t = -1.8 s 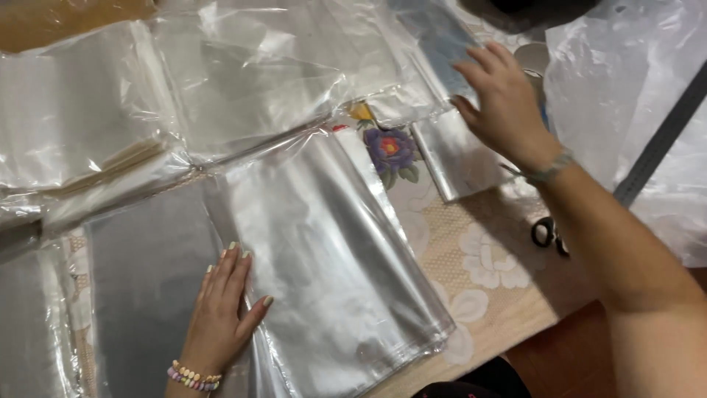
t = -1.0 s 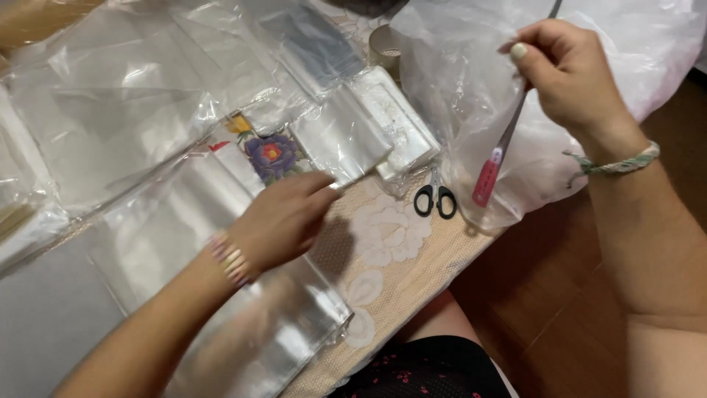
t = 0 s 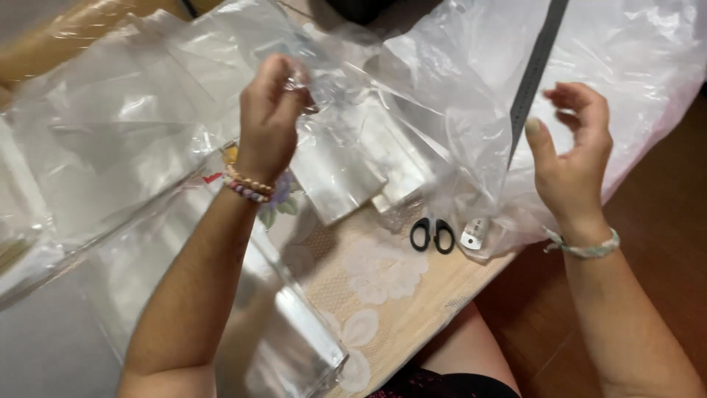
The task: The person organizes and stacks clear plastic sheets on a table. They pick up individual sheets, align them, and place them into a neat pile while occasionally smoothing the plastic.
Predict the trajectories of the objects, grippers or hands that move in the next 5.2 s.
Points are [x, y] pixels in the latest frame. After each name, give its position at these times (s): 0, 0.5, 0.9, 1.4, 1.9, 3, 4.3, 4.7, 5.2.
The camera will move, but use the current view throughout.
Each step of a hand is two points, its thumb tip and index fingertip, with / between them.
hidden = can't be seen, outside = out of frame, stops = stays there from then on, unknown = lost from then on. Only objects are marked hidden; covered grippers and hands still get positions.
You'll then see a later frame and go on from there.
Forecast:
crinkled clear plastic bag: [359, 127] [190, 253] [104, 294] outside outside [184, 339] outside outside outside
left hand: [304, 81]/[309, 89] outside/[28, 155] outside outside outside [58, 296]/[73, 299] outside/[78, 371] [82, 397]/[24, 390] outside
right hand: [527, 128]/[554, 91] [235, 268]/[249, 93] [201, 282]/[191, 241] [131, 340]/[129, 268] [182, 270]/[176, 253] [284, 218]/[298, 221] [330, 302]/[321, 259] [304, 283]/[291, 261] [265, 237]/[248, 212]

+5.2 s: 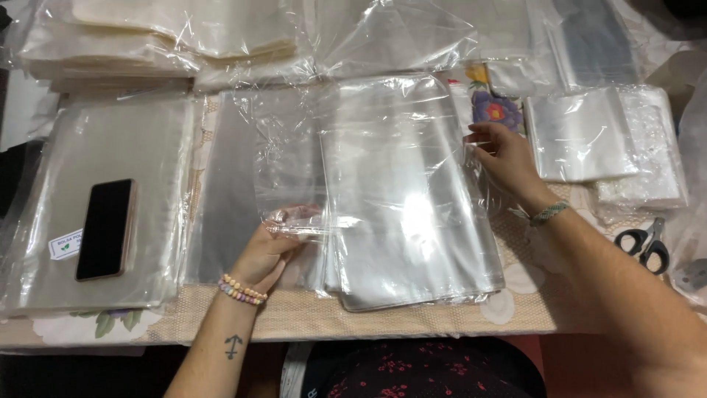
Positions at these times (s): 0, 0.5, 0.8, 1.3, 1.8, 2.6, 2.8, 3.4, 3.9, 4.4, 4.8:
stack of clear plastic sheets: [407, 188] [406, 190] [410, 205] [443, 211] [456, 200] [464, 192] [455, 184] [442, 194] [440, 186] [473, 203] [476, 197]
crinkled clear plastic bag: [359, 166] [344, 156] [341, 154] [341, 154] [341, 154] [341, 154] [341, 154] [341, 154] [341, 154] [341, 154] [360, 148]
left hand: [305, 240]/[303, 210] [335, 235]/[333, 219] [346, 243]/[342, 220] [375, 256]/[381, 245] [417, 250]/[420, 244] [428, 229]/[396, 207] [422, 227]/[372, 198] [387, 227]/[372, 207] [389, 199]/[356, 187] [410, 201]/[387, 182] [368, 205]/[370, 165]
right hand: [473, 153]/[474, 123] [450, 160]/[460, 154] [458, 193]/[459, 197] [576, 228]/[504, 235] [507, 252]/[500, 241] [501, 252]/[505, 234] [586, 226]/[560, 203] [492, 178]/[505, 189] [478, 178]/[481, 183] [517, 210]/[513, 190] [525, 205]/[523, 198]

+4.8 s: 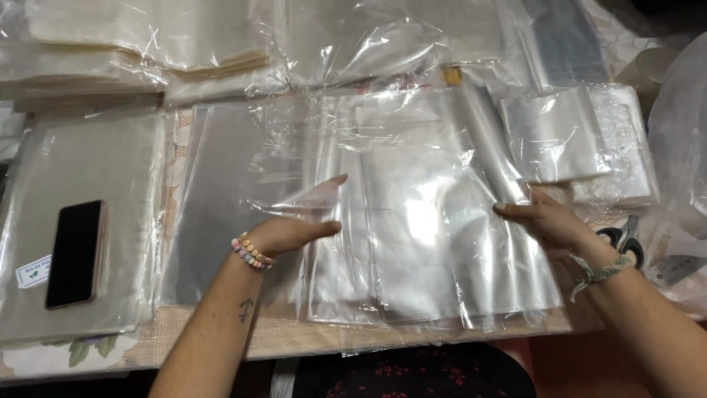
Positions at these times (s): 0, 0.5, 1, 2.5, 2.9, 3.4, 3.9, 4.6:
stack of clear plastic sheets: [453, 205] [475, 209] [490, 216] [489, 212] [486, 216] [473, 224] [470, 221] [460, 216]
crinkled clear plastic bag: [326, 166] [246, 217] [228, 207] stops
left hand: [340, 221]/[344, 178] [169, 188]/[161, 202] [375, 251]/[368, 201] [385, 219]/[363, 186] [360, 196]/[351, 170] [411, 183]/[401, 188] [425, 193]/[393, 183] [405, 197]/[400, 187]
right hand: [501, 210]/[500, 203] [527, 218]/[520, 198] [540, 234]/[535, 207] [556, 236]/[540, 233] [545, 237]/[541, 238] [525, 244]/[525, 210] [519, 245]/[519, 216] [445, 291]/[482, 241]

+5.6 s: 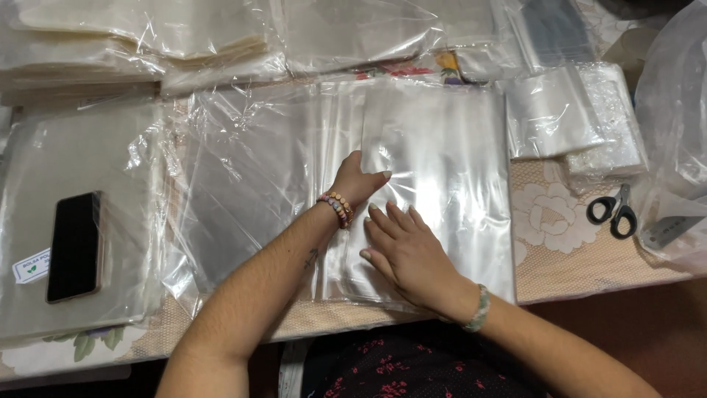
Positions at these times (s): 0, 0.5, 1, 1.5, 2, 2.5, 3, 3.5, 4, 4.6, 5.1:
stack of clear plastic sheets: [436, 197] [428, 199] [428, 190] [429, 198] [463, 194] [480, 205] [592, 238] [569, 204] [557, 192] [438, 223] [432, 207]
left hand: [395, 173]/[361, 152] [381, 172]/[353, 153] [372, 175]/[360, 155] [374, 179]/[373, 167] [400, 186]/[400, 173] [432, 200]/[438, 175] [505, 232]/[523, 214] [388, 200]/[338, 150] [413, 146]/[432, 155] [390, 199]/[387, 191] [389, 200]/[383, 181]
right hand: [364, 253]/[369, 221] [510, 179]/[510, 175] [453, 155]/[469, 150] [468, 187]/[476, 181] [497, 188]/[515, 201] [527, 202]/[521, 206] [630, 233]/[610, 249] [624, 239]/[585, 257] [604, 214]/[582, 216] [483, 194]/[484, 193] [478, 207]/[497, 156]

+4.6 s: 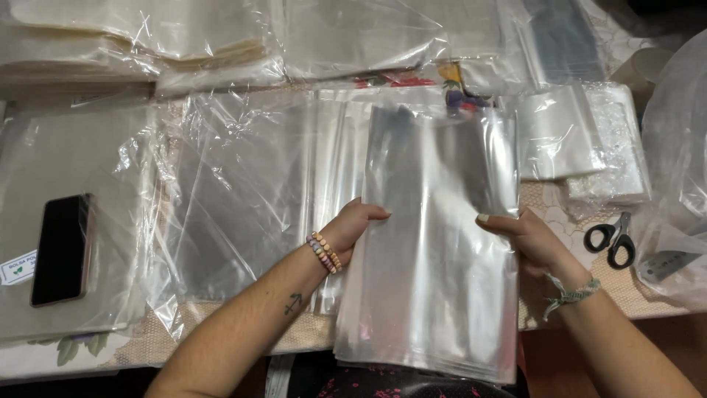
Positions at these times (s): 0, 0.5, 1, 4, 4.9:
stack of clear plastic sheets: [433, 241] [427, 228] [462, 227] [525, 142] [506, 160]
crinkled clear plastic bag: [223, 201] [223, 201] [223, 201] [305, 169] [338, 207]
left hand: [386, 215]/[383, 205] [383, 219]/[378, 197] [507, 303]/[473, 239] outside [401, 258]/[386, 248]
right hand: [481, 215]/[482, 212] [474, 232]/[497, 180] [481, 200]/[454, 213] [554, 135]/[529, 130] [530, 150]/[502, 148]

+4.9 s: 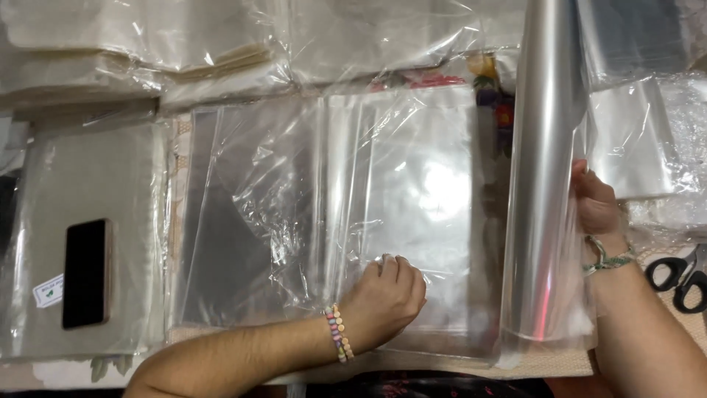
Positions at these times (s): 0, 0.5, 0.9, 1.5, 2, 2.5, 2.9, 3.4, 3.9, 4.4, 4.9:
stack of clear plastic sheets: [549, 171] [538, 160] [535, 155] [534, 153] [531, 153] [533, 156] [532, 156] [533, 155] [531, 152] [548, 158] [393, 147]
left hand: [421, 286]/[405, 273] [407, 283]/[415, 261] [383, 267]/[386, 284] [377, 250]/[392, 246] [396, 242]/[392, 242] [404, 245]/[384, 249] [407, 250]/[397, 251] [324, 113]/[307, 90] [285, 112]/[286, 115] [300, 149]/[296, 129] [317, 118]/[295, 81]
right hand: [580, 161]/[544, 157] [571, 156]/[561, 163] [567, 155]/[558, 160] [568, 157]/[561, 162] [568, 156]/[560, 157] [566, 159]/[556, 162] [566, 158]/[557, 159] [569, 156]/[562, 158] [564, 157]/[556, 159] [578, 155]/[571, 155] [416, 149]/[414, 153]

